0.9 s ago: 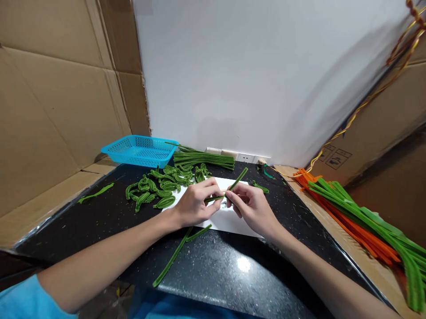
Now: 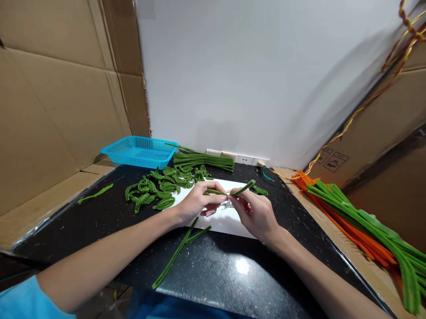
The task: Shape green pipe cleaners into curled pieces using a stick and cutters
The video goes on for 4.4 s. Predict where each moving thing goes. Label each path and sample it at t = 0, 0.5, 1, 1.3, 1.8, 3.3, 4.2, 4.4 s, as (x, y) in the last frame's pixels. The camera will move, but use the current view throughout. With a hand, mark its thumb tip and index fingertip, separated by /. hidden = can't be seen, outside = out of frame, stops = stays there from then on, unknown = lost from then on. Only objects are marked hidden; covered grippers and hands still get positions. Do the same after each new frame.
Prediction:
left hand: (230, 199)/(225, 199) (222, 199)/(226, 198) (228, 193)/(221, 204) (229, 197)/(219, 202) (222, 204)/(224, 207) (227, 188)/(223, 190) (229, 200)/(226, 193) (229, 196)/(226, 193)
right hand: (232, 198)/(230, 199) (226, 193)/(232, 203) (233, 199)/(226, 201) (235, 200)/(224, 202) (223, 196)/(227, 206) (234, 187)/(237, 200) (225, 204)/(227, 211) (224, 200)/(225, 209)

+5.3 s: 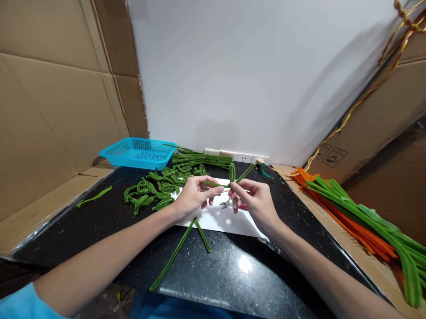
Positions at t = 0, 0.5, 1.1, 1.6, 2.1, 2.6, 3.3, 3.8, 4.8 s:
green pipe cleaner: (232, 182) (224, 188) (221, 187) (223, 191) (226, 195) (225, 196) (232, 208) (224, 187) (222, 187)
left hand: (227, 189)/(222, 188) (227, 189)/(223, 189) (227, 188)/(226, 191) (227, 193)/(224, 196) (229, 199)/(222, 208) (227, 202)/(223, 205) (237, 215)/(230, 221) (227, 189)/(225, 189) (227, 186)/(225, 188)
right hand: (231, 183)/(232, 196) (220, 198)/(224, 209) (223, 192)/(224, 196) (225, 193)/(226, 200) (225, 190)/(229, 203) (226, 189)/(232, 206) (226, 190)/(224, 196) (233, 184)/(231, 184) (227, 190)/(224, 190)

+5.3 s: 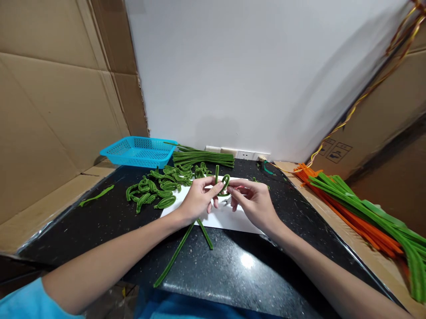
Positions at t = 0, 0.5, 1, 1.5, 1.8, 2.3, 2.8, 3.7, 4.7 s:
green pipe cleaner: (224, 186) (223, 188) (224, 191) (223, 196) (223, 196) (223, 199) (223, 196) (225, 190) (226, 193)
left hand: (228, 184)/(227, 189) (229, 187)/(226, 193) (228, 192)/(223, 200) (231, 199)/(228, 204) (228, 199)/(227, 203) (228, 200)/(225, 205) (231, 197)/(227, 203) (224, 180)/(220, 182) (230, 189)/(230, 190)
right hand: (227, 188)/(222, 186) (228, 186)/(228, 180) (226, 189)/(224, 182) (228, 195)/(224, 194) (227, 195)/(222, 191) (229, 196)/(224, 193) (227, 190)/(223, 191) (230, 182)/(228, 184) (229, 189)/(230, 180)

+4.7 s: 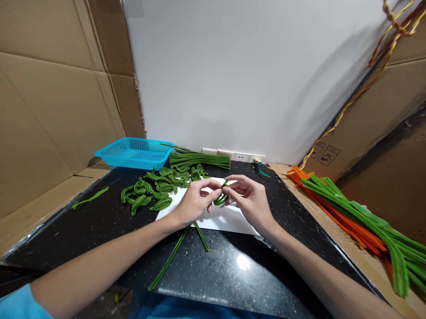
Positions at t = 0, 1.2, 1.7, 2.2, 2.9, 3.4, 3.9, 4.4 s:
left hand: (226, 191)/(225, 191) (228, 191)/(226, 193) (225, 188)/(224, 189) (228, 196)/(227, 196) (226, 191)/(221, 204) (221, 187)/(227, 186) (230, 196)/(230, 192) (228, 194)/(227, 198)
right hand: (225, 190)/(226, 182) (228, 185)/(226, 184) (229, 187)/(227, 183) (228, 184)/(227, 190) stops

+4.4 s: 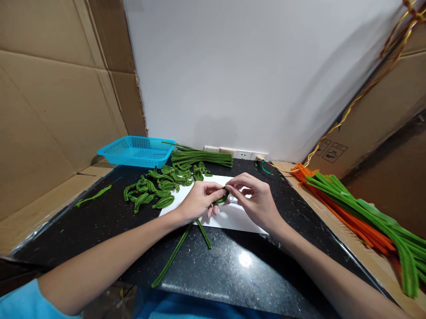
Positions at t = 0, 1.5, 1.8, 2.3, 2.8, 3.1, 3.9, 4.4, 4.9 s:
green pipe cleaner: (223, 196) (222, 194) (223, 194) (223, 192) (225, 192) (225, 188) stops
left hand: (231, 192)/(230, 196) (228, 190)/(221, 202) (230, 190)/(222, 203) (233, 191)/(229, 200) (233, 195)/(224, 210) (231, 189)/(225, 202) (228, 185)/(224, 195) stops
right hand: (229, 187)/(227, 189) (226, 192)/(227, 194) (227, 191)/(228, 195) (229, 188)/(227, 191) (228, 186)/(230, 191) (226, 189)/(224, 186) (230, 191)/(225, 191) (232, 193)/(225, 191) (236, 193)/(227, 193)

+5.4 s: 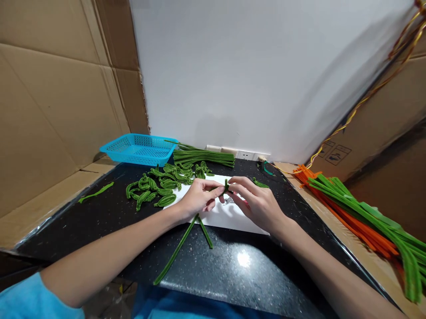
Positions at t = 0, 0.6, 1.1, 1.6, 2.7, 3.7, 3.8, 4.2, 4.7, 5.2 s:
green pipe cleaner: (225, 187) (226, 190) (225, 189) (225, 192) (225, 197) (224, 201) (224, 202) (223, 199) (225, 190) (226, 191)
left hand: (228, 188)/(227, 196) (230, 190)/(228, 200) (228, 190)/(222, 202) (229, 192)/(225, 201) (230, 197)/(230, 204) (229, 202)/(225, 214) (228, 202)/(227, 213) (230, 199)/(228, 210) (227, 189)/(221, 196) (229, 190)/(221, 200)
right hand: (233, 193)/(228, 191) (236, 191)/(227, 190) (232, 192)/(232, 194) (231, 194)/(226, 192) (229, 193)/(232, 206) (226, 195)/(236, 212) (226, 195)/(236, 214) (227, 193)/(235, 211) (235, 193)/(228, 191) (235, 194)/(224, 187)

